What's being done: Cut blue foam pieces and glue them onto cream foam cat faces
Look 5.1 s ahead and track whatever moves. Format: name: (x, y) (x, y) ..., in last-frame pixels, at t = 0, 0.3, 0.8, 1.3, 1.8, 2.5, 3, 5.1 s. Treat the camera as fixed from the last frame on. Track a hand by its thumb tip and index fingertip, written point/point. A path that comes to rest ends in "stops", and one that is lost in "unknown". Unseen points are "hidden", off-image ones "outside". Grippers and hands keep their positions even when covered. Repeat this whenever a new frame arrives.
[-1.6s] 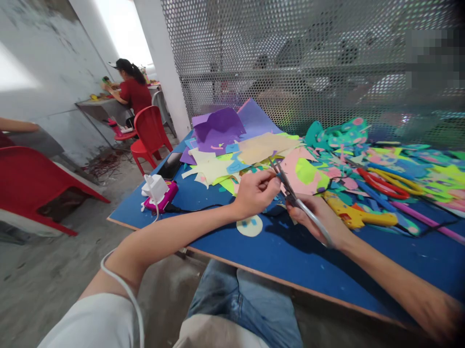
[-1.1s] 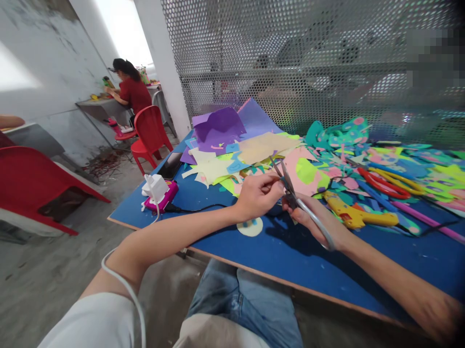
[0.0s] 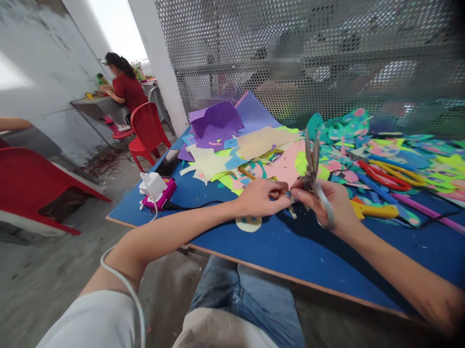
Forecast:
silver metal scissors: (312, 178) (317, 176) (325, 173) (306, 182) (294, 190) (294, 192) (297, 192) hidden
small blue foam piece: (288, 194) (289, 195) (298, 194) (280, 167) (280, 171) (282, 173) (279, 174) (284, 170)
left hand: (290, 200)/(274, 200) (289, 197)/(277, 200) (300, 191)/(291, 193) (284, 169)/(280, 177) (285, 171)/(279, 180) (291, 177)/(280, 185) (284, 175)/(277, 184) (293, 173)/(281, 176)

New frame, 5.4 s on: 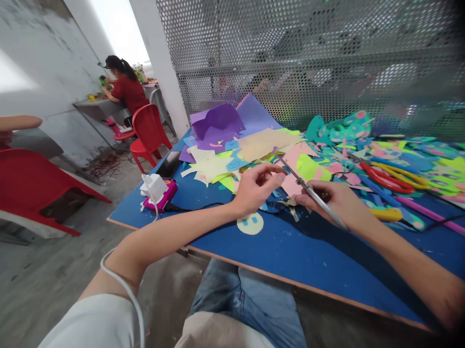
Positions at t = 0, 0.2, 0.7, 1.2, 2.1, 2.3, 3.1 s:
small blue foam piece: (284, 171) (283, 171) (281, 170) (285, 177) (278, 173) (274, 169) (257, 169)
left hand: (293, 173)/(283, 177) (290, 173)/(281, 177) (283, 172)/(280, 175) (289, 179)/(280, 181) (281, 170)/(273, 175) (276, 167)/(267, 169) (259, 167)/(254, 169)

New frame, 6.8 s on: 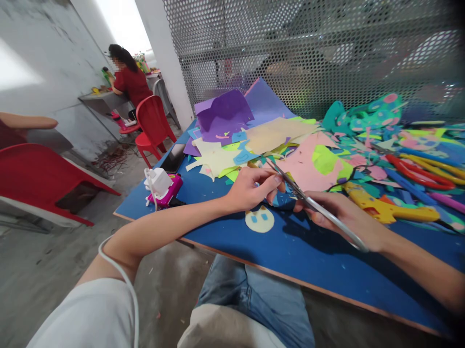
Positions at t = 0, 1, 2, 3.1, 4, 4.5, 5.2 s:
silver metal scissors: (302, 195) (299, 192) (297, 192) (298, 191) (303, 195) (312, 183) (314, 183)
small blue foam piece: (280, 177) (277, 171) (280, 176) (282, 172) (286, 184) (283, 170) (295, 197)
left hand: (288, 178)/(282, 194) (285, 169)/(272, 178) (288, 174)/(270, 183) (289, 171)/(275, 179) (297, 188)/(278, 189) (289, 173)/(282, 178) (298, 196)/(290, 197)
right hand: (305, 218)/(299, 215) (297, 214)/(291, 210) (304, 215)/(296, 217) (292, 214)/(297, 213) (310, 222)/(298, 213) (301, 203)/(299, 199) (295, 203)/(302, 201)

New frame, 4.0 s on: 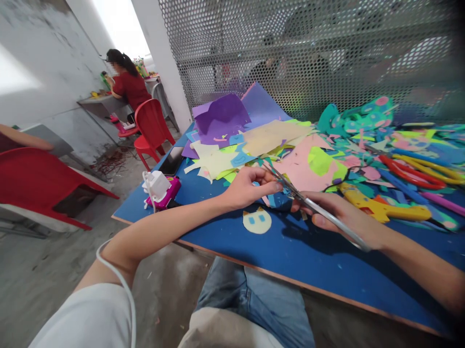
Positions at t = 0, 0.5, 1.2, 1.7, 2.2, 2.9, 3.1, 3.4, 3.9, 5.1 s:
silver metal scissors: (299, 196) (307, 184) (308, 184) (314, 181) (297, 194) (299, 197) (299, 197) (299, 197) (300, 198) (311, 187)
small blue foam piece: (281, 186) (279, 171) (291, 198) (291, 192) (278, 180) (279, 184) (280, 184) (280, 184) (279, 182) (291, 201)
left hand: (291, 189)/(274, 191) (284, 175)/(278, 180) (294, 197)/(286, 199) (295, 192)/(286, 194) (283, 178)/(270, 181) (282, 189)/(272, 186) (289, 190)/(271, 187) (291, 191)/(271, 187) (291, 189)/(268, 186) (289, 200)/(285, 200)
right hand: (305, 222)/(294, 214) (296, 204)/(295, 200) (291, 204)/(298, 202) (292, 198)/(298, 197) (291, 216)/(295, 211) (304, 223)/(300, 215) (304, 222)/(301, 216) (305, 222)/(302, 216) (300, 221)/(310, 217) (290, 203)/(298, 204)

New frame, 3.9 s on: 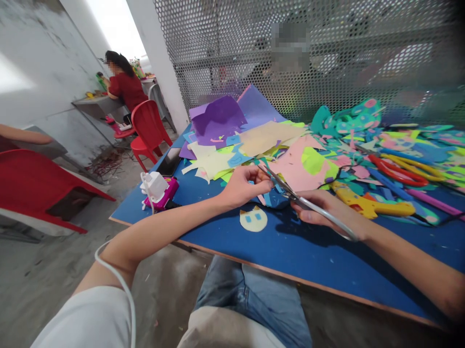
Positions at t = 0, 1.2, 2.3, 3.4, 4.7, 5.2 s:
silver metal scissors: (294, 196) (304, 185) (310, 182) (291, 194) stops
small blue foam piece: (274, 181) (286, 199) (289, 190) (272, 176) stops
left hand: (285, 187)/(264, 185) (283, 198)/(280, 199) (292, 189)/(285, 191) (272, 176)/(264, 178) (274, 176)/(262, 180) (277, 176)/(262, 181)
right hand: (294, 218)/(304, 215) (284, 201)/(292, 202) (288, 196)/(294, 198) (282, 211)/(290, 211) (282, 212)/(294, 215) (276, 211)/(301, 217)

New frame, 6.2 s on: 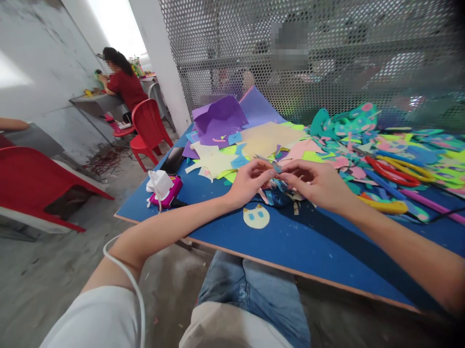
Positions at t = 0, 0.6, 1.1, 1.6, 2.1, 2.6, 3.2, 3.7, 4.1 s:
silver metal scissors: (290, 171) (280, 171) stops
small blue foam piece: (277, 169) (262, 217) (261, 223) (259, 222) (259, 223) (259, 221) (259, 222) (257, 218) (257, 218)
left hand: (281, 171)/(272, 173) (259, 189)/(254, 190) (258, 204)/(249, 197) (258, 204)/(250, 197) (257, 205)/(249, 198) (259, 206)/(249, 198) (258, 206)/(249, 197) (256, 206)/(249, 198) (254, 210)/(250, 198)
right hand: (279, 176)/(280, 177) (266, 221)/(270, 226) (266, 223)/(271, 226) (261, 220)/(269, 225) (261, 221)/(268, 225) (270, 222)/(265, 223) (269, 224)/(262, 226) (263, 222)/(259, 222) (261, 222)/(259, 223)

